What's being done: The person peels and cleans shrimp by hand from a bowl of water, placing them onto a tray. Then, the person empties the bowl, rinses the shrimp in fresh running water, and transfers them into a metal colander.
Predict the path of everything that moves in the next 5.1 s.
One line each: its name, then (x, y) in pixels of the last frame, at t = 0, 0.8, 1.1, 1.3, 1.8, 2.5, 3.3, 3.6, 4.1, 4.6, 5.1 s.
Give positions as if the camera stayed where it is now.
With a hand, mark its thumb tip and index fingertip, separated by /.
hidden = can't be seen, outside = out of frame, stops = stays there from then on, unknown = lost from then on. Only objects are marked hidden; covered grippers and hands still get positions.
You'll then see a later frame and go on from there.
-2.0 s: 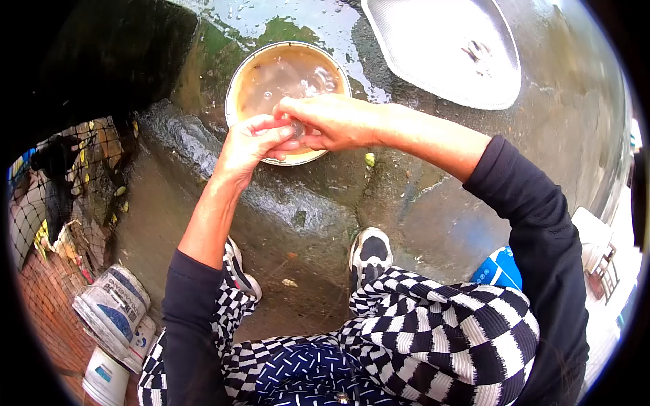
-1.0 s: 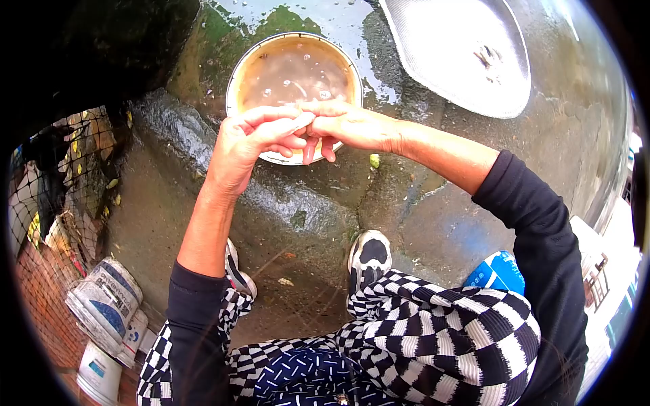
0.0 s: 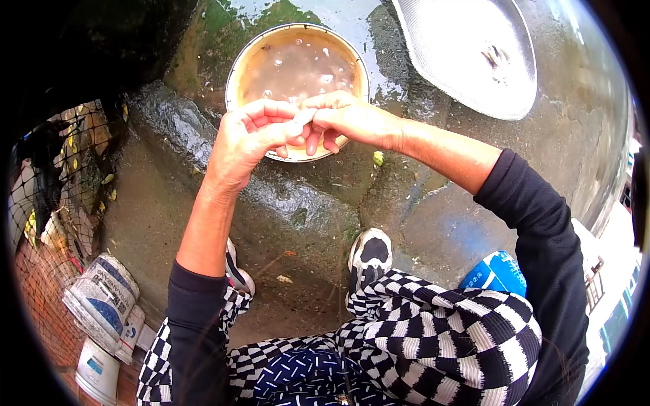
small raw shrimp: (304, 117) (294, 103) hidden hidden hidden hidden hidden hidden hidden hidden hidden
small raw shrimp: hidden hidden hidden hidden (266, 101) (313, 123) (317, 122) (324, 127) (327, 92) (395, 57) (455, 36)
small raw shrimp: hidden hidden hidden hidden hidden hidden hidden hidden hidden (265, 86) (268, 103)
left hand: (291, 125)/(298, 114) (269, 113)/(272, 100) (280, 106)/(285, 81) (271, 101)/(286, 85) (249, 95)/(264, 82) (309, 133)/(305, 111) (312, 135)/(310, 115) (300, 139)/(307, 127) (298, 105)/(311, 92) (256, 102)/(267, 104) (259, 107)/(276, 110)
right hand: (307, 118)/(297, 134) (312, 98)/(299, 105) (321, 102)/(317, 94) (314, 81)/(314, 70) (445, 52)/(436, 27) (321, 134)/(313, 126) (330, 125)/(325, 128) (337, 128)/(335, 131) (339, 92)/(336, 93) (322, 102)/(312, 94) (456, 42)/(457, 30)

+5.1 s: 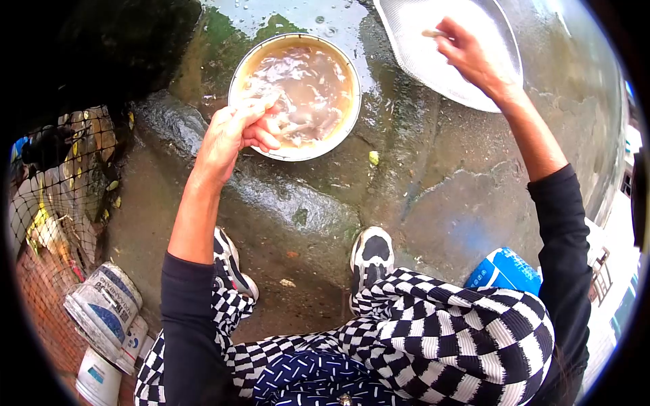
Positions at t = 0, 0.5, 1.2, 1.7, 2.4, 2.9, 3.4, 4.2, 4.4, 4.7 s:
small raw shrimp: (268, 103) (311, 115) (322, 111) (330, 118) (323, 125) hidden hidden hidden hidden hidden
small raw shrimp: hidden hidden hidden hidden hidden hidden (274, 93) (309, 110) (323, 109) (322, 115)
left hand: (260, 105)/(275, 109) (300, 117)/(310, 136) (291, 121)/(301, 134) (317, 122)/(316, 116) (291, 127)/(299, 120) (280, 108)/(298, 91) (272, 91)/(276, 81) (309, 118)/(310, 97) (316, 124)/(318, 101) (306, 115)/(310, 102)
right hand: (435, 39)/(436, 28) (318, 126)/(298, 118) (334, 121)/(318, 125) (328, 127)/(320, 137) (332, 129)/(322, 141) (323, 107)/(328, 102) (334, 84)/(330, 75) (319, 115)/(307, 108) (325, 117)/(319, 118) (333, 112)/(319, 121)

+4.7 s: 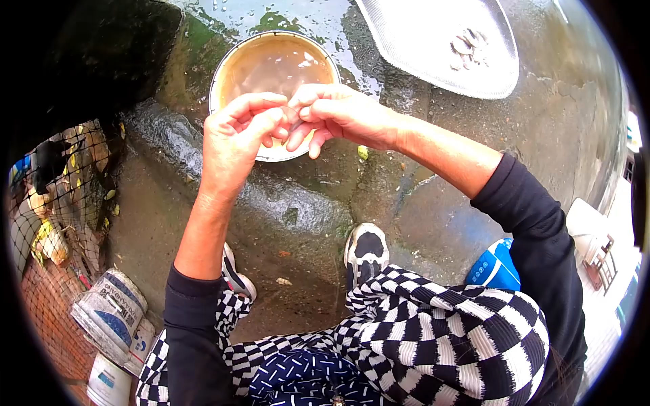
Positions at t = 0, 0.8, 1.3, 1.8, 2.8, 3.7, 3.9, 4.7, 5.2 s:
small raw shrimp: (294, 115) (301, 84) hidden hidden hidden hidden hidden hidden hidden
small raw shrimp: hidden hidden hidden hidden (284, 119) (292, 122) (291, 122) (281, 77) (276, 90)
left hand: (278, 116)/(282, 103) (277, 107)/(278, 81) (253, 73)/(250, 70) (261, 102)/(263, 89) (270, 110)/(278, 106) (278, 123)/(286, 116) (275, 120)/(285, 117) (264, 119)/(268, 99) (254, 96)/(258, 87)
right hand: (305, 110)/(292, 121) (297, 91)/(298, 103) (301, 109)/(296, 100) (298, 100)/(293, 90) (303, 123)/(297, 111) (303, 128)/(298, 127) (302, 129)/(298, 129) (290, 96)/(290, 86) (298, 102)/(295, 95)

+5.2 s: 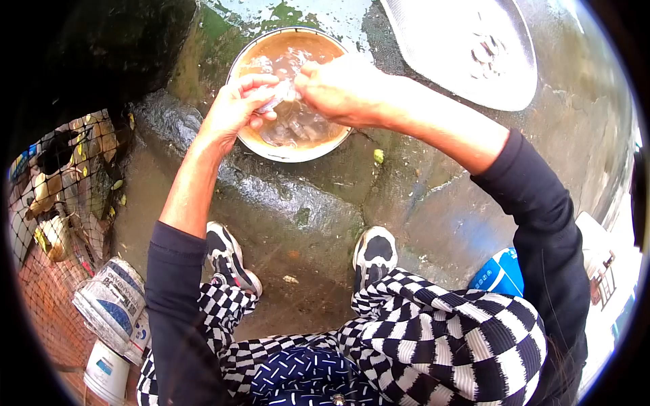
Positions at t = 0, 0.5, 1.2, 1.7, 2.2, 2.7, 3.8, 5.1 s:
small raw shrimp: (273, 98) (275, 102) (314, 119) (321, 126) (322, 121) hidden hidden hidden
small raw shrimp: hidden hidden hidden hidden hidden hidden (287, 101) (312, 111)
left hand: (272, 94)/(277, 84) (266, 97)/(274, 82) (295, 113)/(305, 107) (291, 113)/(297, 104) (295, 120)/(301, 112) (275, 112)/(281, 106) (279, 100)/(281, 90) (306, 101)/(306, 97)
right hand: (318, 103)/(315, 95) (467, 65)/(465, 45) (319, 122)/(314, 110) (334, 109)/(326, 106) (336, 105)/(327, 100) (314, 102)/(310, 97) (389, 76)/(381, 55) (313, 118)/(314, 116)

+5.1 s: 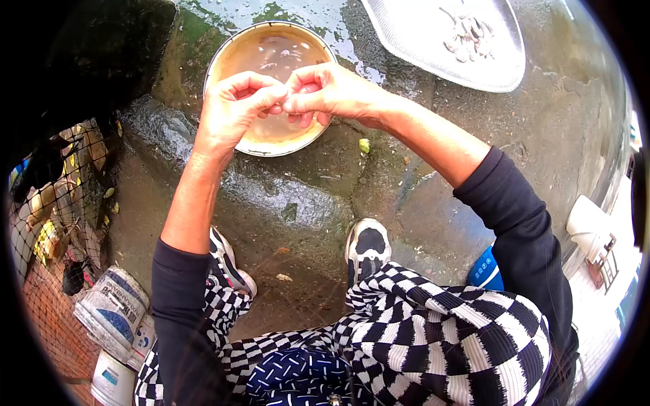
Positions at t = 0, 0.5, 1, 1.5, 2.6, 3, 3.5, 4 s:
small raw shrimp: (287, 101) (294, 93) (324, 89) (305, 84) (329, 78) (313, 95) (317, 97) (315, 103)
small raw shrimp: hidden hidden (271, 95) (275, 98) (295, 93) (291, 116) (294, 122) (299, 136)
left hand: (280, 92)/(280, 88) (281, 120)/(284, 107) (269, 105)/(270, 98) (264, 98)/(274, 95) (264, 114)/(269, 94) (277, 117)/(276, 97) (280, 117)/(279, 102) (288, 128)/(286, 105)
right hand: (288, 108)/(290, 107) (304, 75)/(303, 76) (309, 76)/(302, 77) (293, 109)/(278, 80) (311, 92)/(312, 85) (296, 114)/(293, 104) (301, 115)/(295, 105) (296, 118)/(296, 116)

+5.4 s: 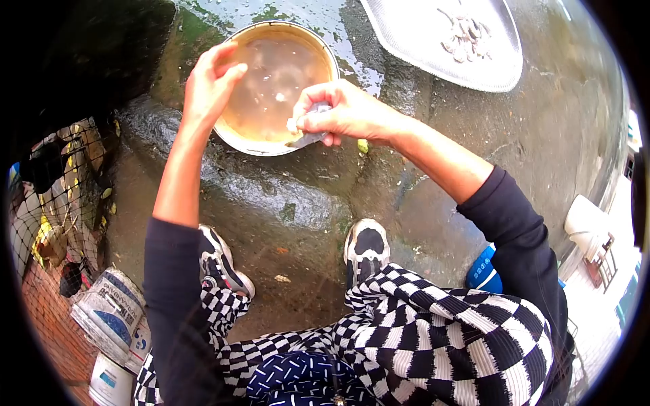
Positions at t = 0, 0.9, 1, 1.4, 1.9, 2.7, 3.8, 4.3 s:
small raw shrimp: (320, 109) (326, 47) (357, 27) hidden hidden hidden hidden hidden
small raw shrimp: (306, 137) (319, 78) (351, 48) hidden hidden hidden hidden hidden
small raw shrimp: hidden hidden hidden (246, 96) (277, 112) (294, 101) (295, 115) (293, 111)
left hand: (245, 65)/(234, 45) (263, 117)/(258, 94) (268, 123)/(268, 106) (259, 96)/(265, 93) (258, 86)/(274, 85) (287, 102)/(281, 91) (282, 116)/(283, 112) (257, 115)/(271, 106)
right hand: (297, 125)/(301, 127) (306, 61)/(301, 55) (342, 28)/(337, 25) (435, 28)/(433, 13) (298, 110)/(283, 96) (298, 111)/(290, 98) (301, 120)/(293, 108) (295, 116)/(291, 118)

